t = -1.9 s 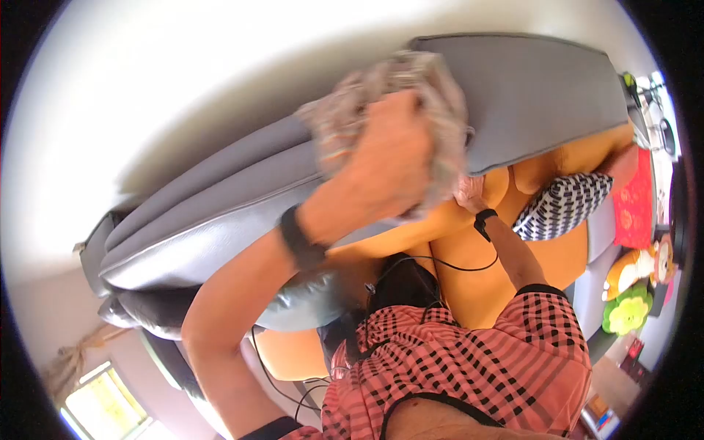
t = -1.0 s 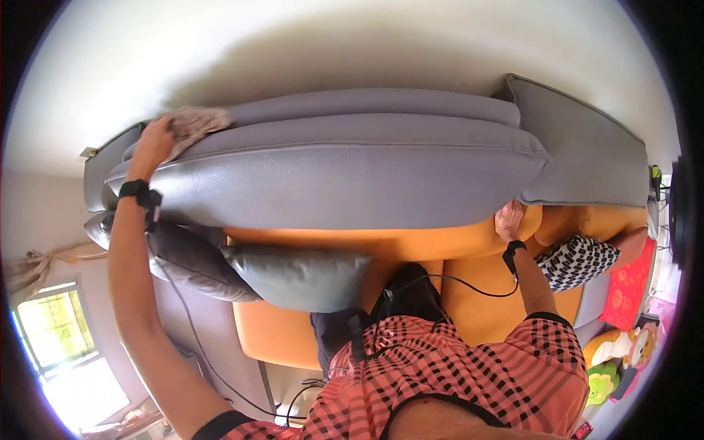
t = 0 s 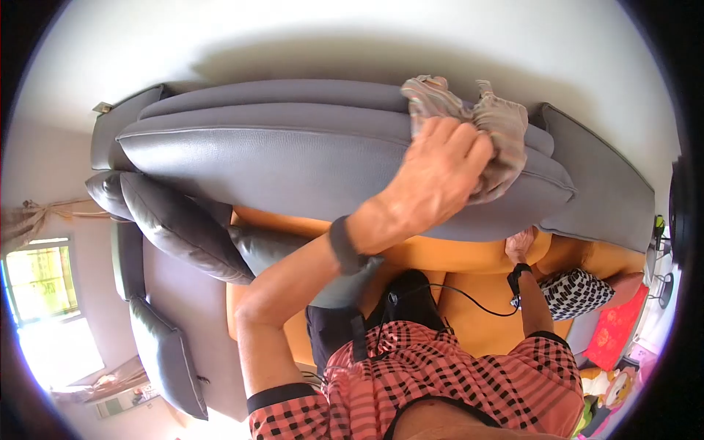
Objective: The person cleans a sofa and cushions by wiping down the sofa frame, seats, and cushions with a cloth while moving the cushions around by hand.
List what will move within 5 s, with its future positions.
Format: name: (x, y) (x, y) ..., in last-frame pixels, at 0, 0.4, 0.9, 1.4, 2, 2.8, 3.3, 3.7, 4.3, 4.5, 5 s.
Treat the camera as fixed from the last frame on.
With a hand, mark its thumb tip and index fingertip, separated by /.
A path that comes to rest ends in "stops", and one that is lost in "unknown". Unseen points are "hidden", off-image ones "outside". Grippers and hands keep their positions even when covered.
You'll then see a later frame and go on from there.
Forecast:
striped cleaning cloth: (479, 130) (199, 110) (176, 113) (553, 160) (535, 149) (226, 96) (263, 97) (263, 98) (263, 99) (275, 95) (264, 97)
long gray sofa back cushion: (330, 154) (330, 154) (330, 154) (330, 154) (330, 154) (391, 166) (399, 186) (398, 210) (398, 228) (402, 222) (396, 190)
left hand: (465, 172)/(477, 157) (160, 126)/(164, 106) (163, 122)/(164, 110) (546, 168)/(560, 155) (514, 115)/(513, 111) (207, 99)/(211, 91) (229, 121)/(226, 101) (241, 116)/(234, 105) (246, 127)/(244, 113) (265, 121)/(260, 104) (238, 113)/(232, 99)
right hand: (514, 225)/(517, 225) (516, 225)/(520, 224) (514, 228)/(518, 226) (515, 226)/(520, 219) (513, 225)/(517, 219) (519, 229)/(523, 225) (519, 241)/(522, 238) (517, 253)/(520, 249) (515, 258)/(518, 253) (514, 258)/(517, 253) (515, 247)/(519, 241)

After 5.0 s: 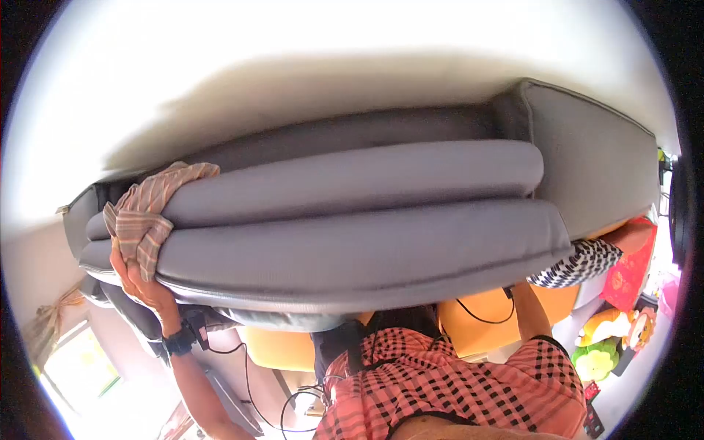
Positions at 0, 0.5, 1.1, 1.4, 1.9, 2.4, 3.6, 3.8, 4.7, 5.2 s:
striped cleaning cloth: (145, 214) (149, 212) (546, 230) (485, 292) (209, 282) hidden (140, 206) (148, 233) (164, 195) (161, 293)
long gray sofa back cushion: (336, 231) (349, 207) (347, 225) stops
left hand: (129, 258)/(121, 235) (130, 250)/(122, 225) (538, 300)/(561, 289) (465, 317)/(480, 318) (129, 277)/(114, 264) (116, 190)/(99, 179) (110, 191)/(104, 186) (111, 206)/(103, 206) (116, 201)/(112, 199) (194, 310)/(169, 294)
right hand: (500, 239)/(504, 230) (497, 224)/(502, 215) (496, 223)/(501, 213) (497, 222)/(501, 213) (507, 215)/(514, 204) unknown

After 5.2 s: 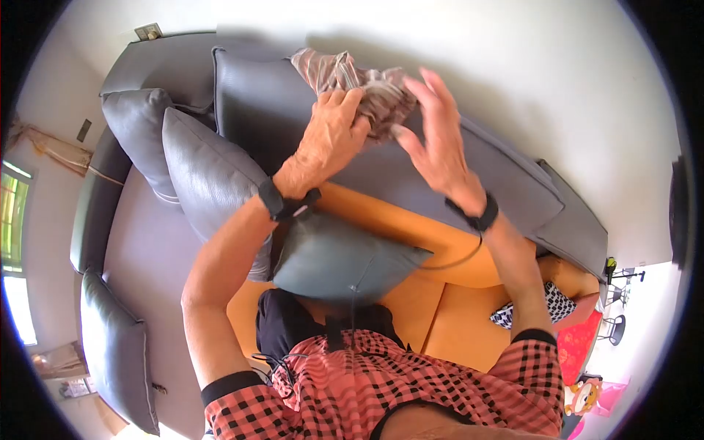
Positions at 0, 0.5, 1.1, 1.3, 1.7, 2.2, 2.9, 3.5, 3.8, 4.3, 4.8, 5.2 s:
striped cleaning cloth: (361, 88) (330, 111) (259, 78) (213, 79) (236, 91) (396, 162) (207, 131) (302, 163) (386, 197) (520, 232) (319, 73) (425, 108)
gray leather pillow: (215, 181) (215, 181) (168, 165) (146, 173) (186, 174) (222, 173) (149, 220) (200, 166) (256, 165) (252, 194) (223, 183) (202, 180)
left hand: (358, 116)/(362, 93) (234, 66)/(238, 61) (243, 162)/(239, 157) (195, 183)/(197, 171) (177, 157)/(186, 151) (189, 151)/(198, 144) (137, 248)/(151, 236) (177, 169)/(187, 159) (240, 129)/(242, 120) (238, 122)/(221, 112) (243, 125)/(220, 104) (242, 128)/(218, 107)
right hand: (401, 124)/(411, 85) (363, 135)/(351, 101) (238, 50)/(249, 42) (209, 44)/(214, 36) (266, 83)/(265, 81) (417, 177)/(411, 165) (211, 121)/(209, 117) (318, 177)/(316, 176) (406, 204)/(402, 204) (521, 235)/(522, 232) (328, 84)/(337, 73) (421, 94)/(427, 96)

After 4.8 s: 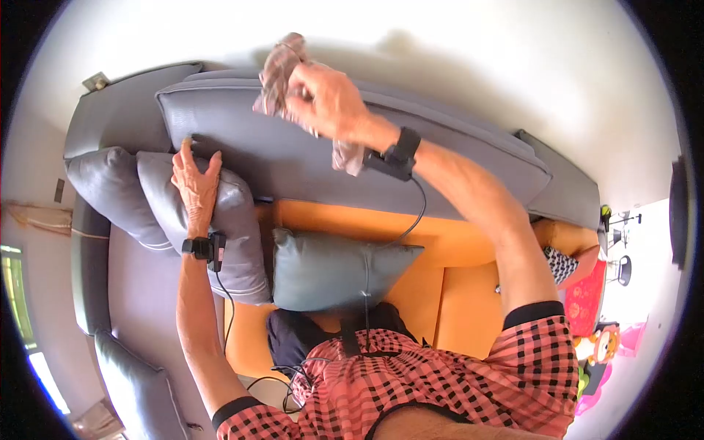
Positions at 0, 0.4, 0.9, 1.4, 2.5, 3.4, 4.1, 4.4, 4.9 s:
striped cleaning cloth: (286, 88) (400, 103) (227, 72) (223, 77) (363, 105) (292, 160) (393, 231) (359, 227) (388, 228)
gray leather pillow: (209, 225) (203, 222) (189, 222) (195, 224) (212, 220) (220, 227) (221, 229) (221, 233) (207, 240)
left hand: (216, 156)/(188, 139) (215, 160)/(186, 143) (219, 158)/(185, 142) (221, 156)/(187, 141) (220, 156)/(190, 140) (213, 158)/(198, 151) (212, 160)/(199, 151) (210, 163)/(205, 159) (235, 169)/(224, 167)
right hand: (298, 97)/(305, 84) (394, 89)/(400, 90) (202, 66)/(217, 66) (218, 66)/(227, 64) (375, 108)/(381, 96) (331, 166)/(318, 157) (402, 239)/(402, 230) (365, 232)/(365, 222) (383, 226)/(396, 220)

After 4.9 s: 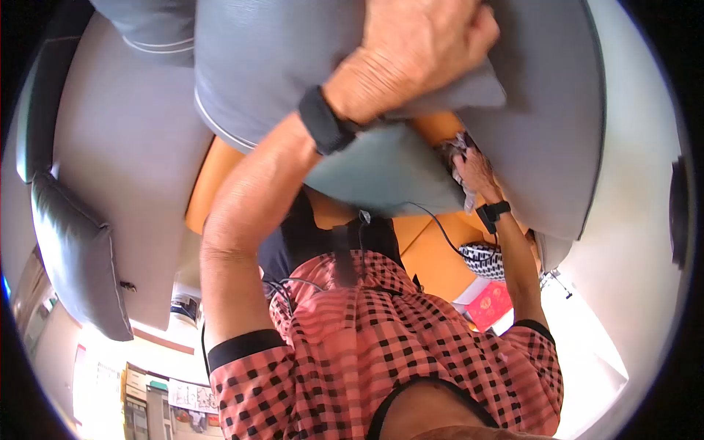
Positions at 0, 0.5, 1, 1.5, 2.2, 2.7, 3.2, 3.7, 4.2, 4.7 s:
striped cleaning cloth: (456, 156) (463, 189) (454, 159) (456, 139) (458, 130) (470, 142) (423, 142) (450, 209) (359, 219) (431, 257)
gray leather pillow: (297, 60) (343, 41) (325, 37) (314, 32) (272, 28) (280, 31) (294, 30) (299, 31) (343, 112) (343, 112)
gray-green leather pillow: (385, 174) (385, 174) (385, 174) (385, 174) (385, 174) (385, 174) (385, 174) (385, 174) (385, 174) (396, 205)
left hand: (485, 8)/outside (468, 32)/outside (477, 36)/(479, 16) outside outside outside outside outside (448, 187)/(474, 165) (405, 239)/(434, 226)
right hand: (457, 154)/(466, 154) (455, 165)/(462, 160) (459, 157)/(466, 147) (460, 143)/(471, 130) (463, 133)/(474, 120) (473, 149)/(473, 144) (427, 150)/(434, 139) (456, 206)/(457, 202) (356, 226)/(358, 214) (439, 261)/(439, 254)

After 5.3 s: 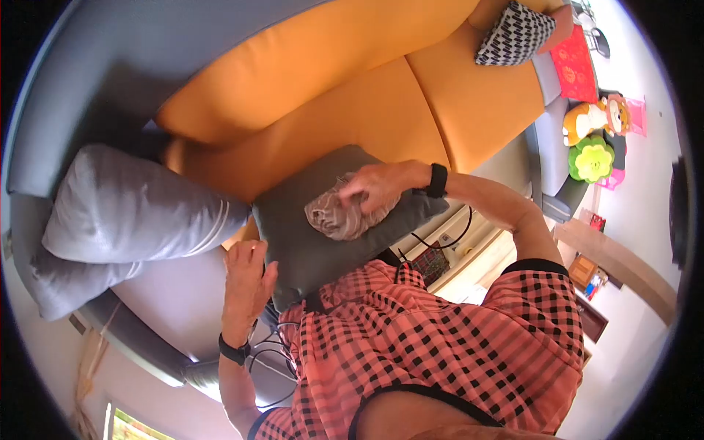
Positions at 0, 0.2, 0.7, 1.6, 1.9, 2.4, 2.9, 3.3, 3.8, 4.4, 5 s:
striped cleaning cloth: (343, 209) (411, 125) (450, 19) (313, 46) (368, 21) outside outside (466, 28) (407, 70) (326, 106) (349, 104)
gray-green leather pillow: (336, 225) (294, 147) (294, 147) (294, 147) (294, 147) (294, 147) (294, 147) (294, 147) (294, 147) (294, 147) (307, 167)
left hand: (272, 270)/(266, 244) (258, 191)/(255, 150) unknown
right hand: (365, 210)/(349, 206) (409, 130)/(404, 120) (469, 13)/(470, 11) (287, 67)/(283, 51) (381, 27)/(381, 13) outside outside (463, 31)/(472, 38) (395, 73)/(399, 75) (327, 125)/(329, 128) (380, 106)/(375, 110)

